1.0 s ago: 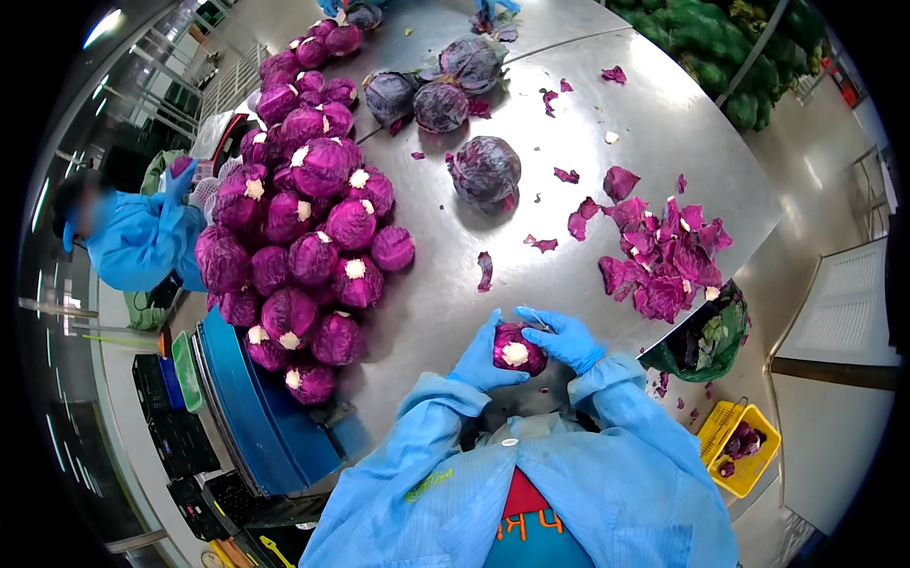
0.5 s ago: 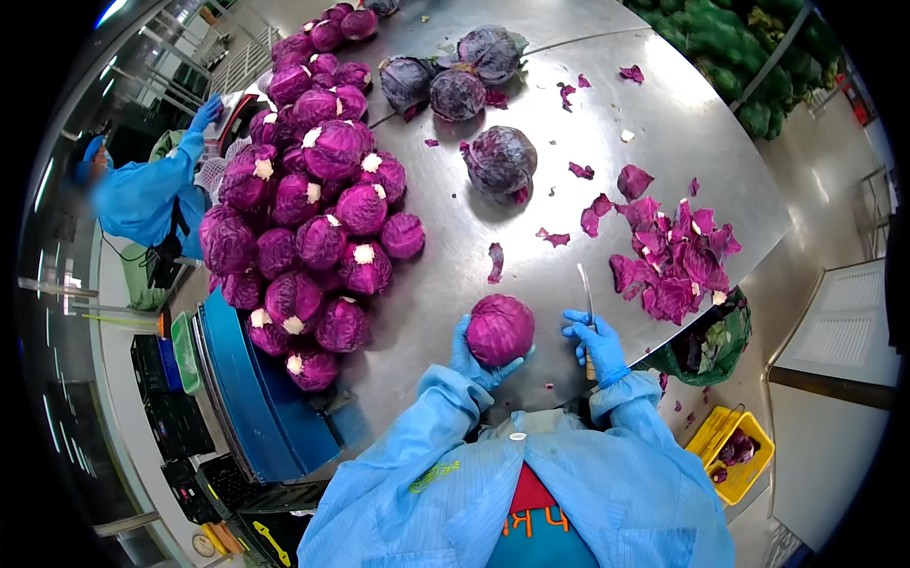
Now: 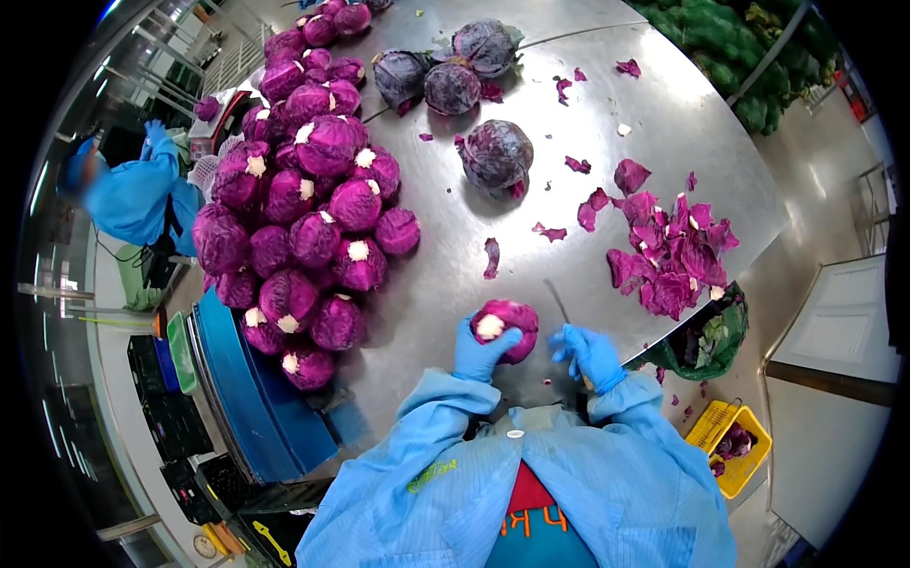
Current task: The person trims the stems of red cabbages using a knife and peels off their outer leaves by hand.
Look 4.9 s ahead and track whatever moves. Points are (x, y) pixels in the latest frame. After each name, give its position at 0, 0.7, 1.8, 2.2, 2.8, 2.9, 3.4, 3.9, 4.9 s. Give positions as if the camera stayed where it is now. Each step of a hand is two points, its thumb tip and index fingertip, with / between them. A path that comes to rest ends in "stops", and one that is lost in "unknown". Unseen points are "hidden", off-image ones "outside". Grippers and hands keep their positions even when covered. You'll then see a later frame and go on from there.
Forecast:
small red cabbage: (505, 331) (516, 323) (521, 317) (521, 316) (533, 312) (534, 313) (537, 333) (502, 331) (490, 335)
curved knife: (567, 324) (552, 314) (531, 309) (543, 289) (556, 289) (557, 289) (565, 288) (550, 298) (513, 321)
left hand: (517, 334)/(493, 307) (539, 343)/(491, 306) (541, 332)/(513, 309) (535, 330)/(518, 310) (552, 338)/(523, 295) (546, 328)/(526, 300) (550, 345)/(536, 305) (520, 356)/(497, 310) (505, 371)/(470, 305)
right hand: (567, 331)/(557, 338) (548, 330)/(556, 338) (534, 320)/(552, 328) (532, 320)/(544, 295) (529, 325)/(538, 312) (534, 324)/(545, 318) (573, 302)/(576, 301) (542, 308)/(540, 293) (519, 335)/(515, 320)

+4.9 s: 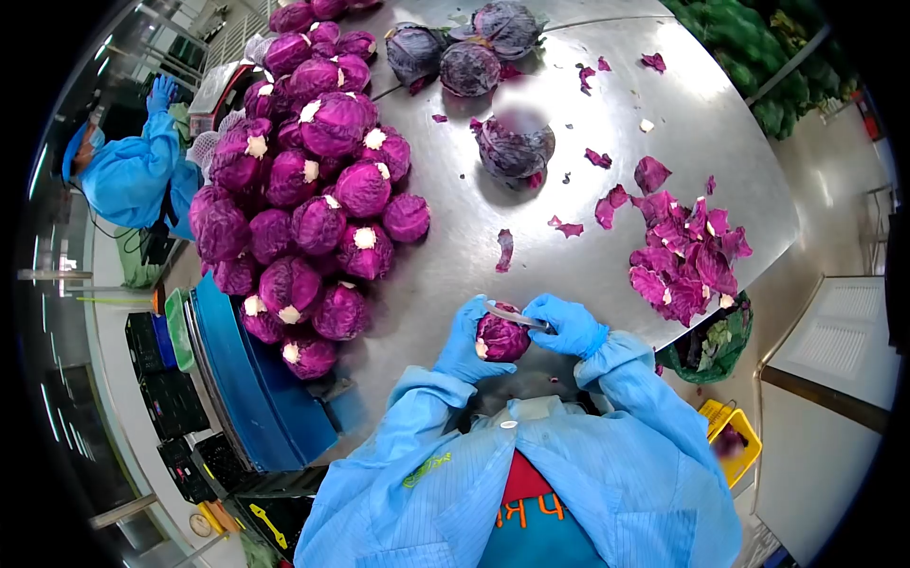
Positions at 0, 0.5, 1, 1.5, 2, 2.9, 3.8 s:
small red cabbage: (502, 334) (511, 328) (514, 321) (514, 319) (510, 321) (490, 315) (482, 333)
curved knife: (526, 321) (524, 315) (541, 324) (528, 318) (526, 304) (539, 293) (519, 305)
left hand: (515, 371)/(483, 302) (520, 362)/(499, 295) (522, 353)/(509, 288) (522, 352)/(504, 286) (512, 354)/(503, 290) (492, 349)/(486, 284) (498, 338)/(465, 300)
right hand: (532, 336)/(528, 320) (533, 346)/(536, 318) (530, 345)/(528, 324) (537, 339)/(533, 313) (527, 343)/(528, 309) (529, 328)/(529, 312) (511, 338)/(510, 310)

